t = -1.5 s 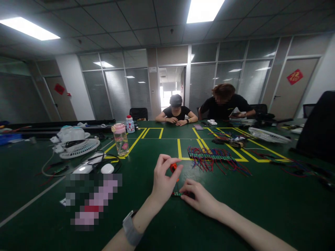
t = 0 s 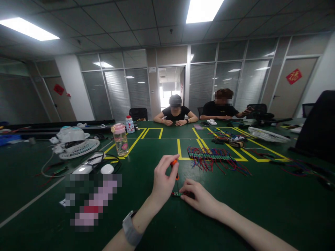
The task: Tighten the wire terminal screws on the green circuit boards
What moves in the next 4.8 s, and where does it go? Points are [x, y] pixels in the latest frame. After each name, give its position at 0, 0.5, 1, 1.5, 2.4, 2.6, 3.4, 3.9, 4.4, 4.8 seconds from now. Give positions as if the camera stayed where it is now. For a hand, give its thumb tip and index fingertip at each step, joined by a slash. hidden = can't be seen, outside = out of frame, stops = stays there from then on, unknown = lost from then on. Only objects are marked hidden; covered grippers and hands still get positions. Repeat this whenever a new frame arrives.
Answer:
left hand: [177, 163]/[181, 157] [177, 163]/[181, 157] [176, 163]/[179, 157] [176, 163]/[179, 158] [174, 161]/[176, 152] [176, 163]/[179, 159] stops

